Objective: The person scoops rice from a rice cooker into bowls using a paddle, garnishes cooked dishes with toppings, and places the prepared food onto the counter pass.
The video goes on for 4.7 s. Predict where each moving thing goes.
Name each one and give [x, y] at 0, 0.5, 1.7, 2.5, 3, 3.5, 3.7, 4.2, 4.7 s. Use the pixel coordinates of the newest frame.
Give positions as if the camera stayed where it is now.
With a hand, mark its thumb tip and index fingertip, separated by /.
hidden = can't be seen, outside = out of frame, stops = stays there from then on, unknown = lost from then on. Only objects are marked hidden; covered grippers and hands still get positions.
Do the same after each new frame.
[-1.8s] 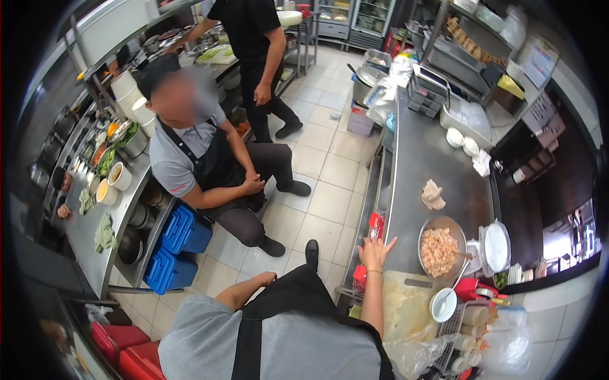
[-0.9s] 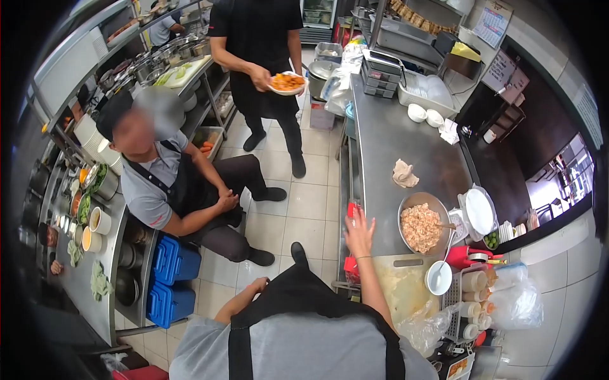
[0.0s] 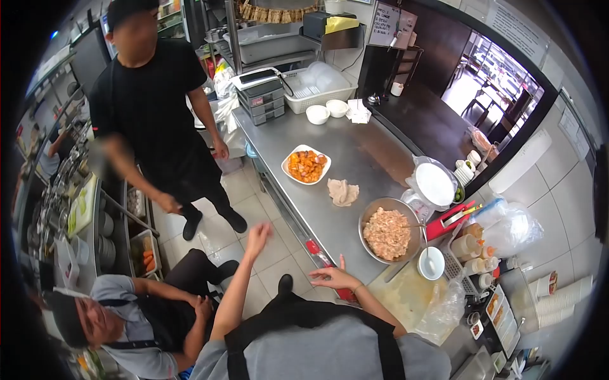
white square dish of orange food: [306, 165] [303, 159] [473, 308] [486, 343] [488, 334] [484, 327] [483, 327] [482, 326] [443, 338]
small white garnish spoon: hidden hidden [498, 305] [499, 299] [496, 301] [499, 319] [502, 323] [511, 308] hidden
left hand: [268, 226]/[271, 227] [288, 174]/[290, 171] [408, 306]/[412, 288] [457, 340]/[463, 327] [470, 333]/[472, 323] [467, 329]/[470, 316] [466, 329]/[468, 316] [461, 332]/[465, 317] [411, 355]/[418, 329]
right hand: [313, 285]/[311, 276] [298, 266]/[298, 257] [495, 310]/[499, 311] [500, 302]/[499, 303] [497, 305]/[496, 304] [502, 326]/[502, 323] [504, 330]/[505, 327] [511, 317]/[511, 311] [501, 314]/[493, 296]

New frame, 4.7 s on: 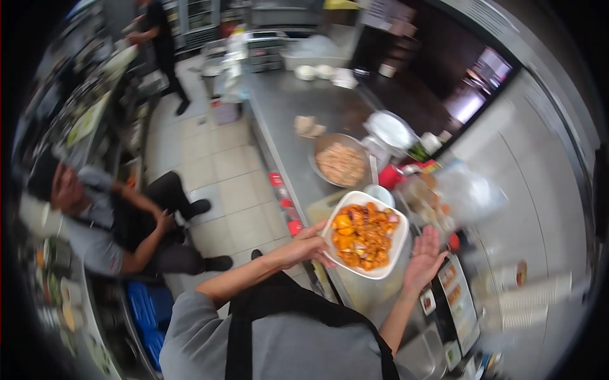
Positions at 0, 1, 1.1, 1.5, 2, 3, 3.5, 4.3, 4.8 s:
white square dish of orange food: [364, 235] [244, 125] [255, 122] [281, 119] [285, 117] [287, 106] [288, 105] [289, 103] [306, 90]
crumpled beige cloth: [308, 126] [303, 125] [307, 123] [308, 116] [309, 112] [315, 123] [308, 114] [310, 116] [314, 117]
left hand: [326, 247]/[341, 224] [224, 136]/[228, 126] [235, 129]/[239, 121] [262, 112]/[271, 111] [268, 102]/[278, 105] [282, 87]/[280, 95] [284, 90]/[282, 93] [274, 96]/[274, 98] [291, 88]/[293, 89]
right hand: [448, 253]/[437, 230] [308, 115]/[310, 115] [311, 112]/[315, 112] [297, 102]/[299, 102] [303, 101]/[305, 101] [321, 117]/[324, 118] [307, 100]/[305, 100] [313, 112]/[313, 110] [306, 117]/[307, 117]

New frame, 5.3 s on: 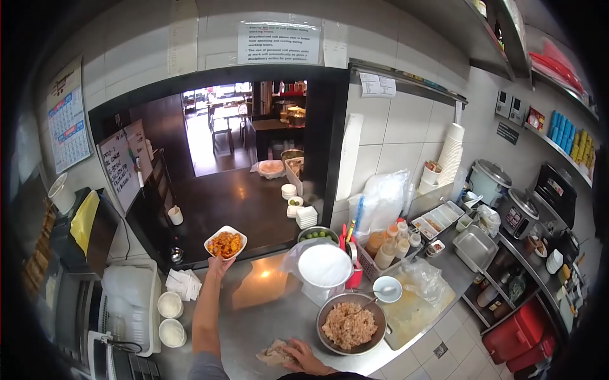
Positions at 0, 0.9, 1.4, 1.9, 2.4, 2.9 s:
white square dish of orange food: [226, 244] [223, 229] stops
left hand: [224, 253]/[224, 249] [50, 258]/[48, 276] [55, 240]/[56, 238] [54, 235]/[54, 238] [52, 233]/[52, 235] [110, 279]/[86, 280]
right hand: [286, 365]/[284, 348] [285, 360]/[284, 348] [276, 364]/[274, 345] [272, 362]/[272, 342] [276, 365]/[277, 345] [278, 367]/[279, 347]

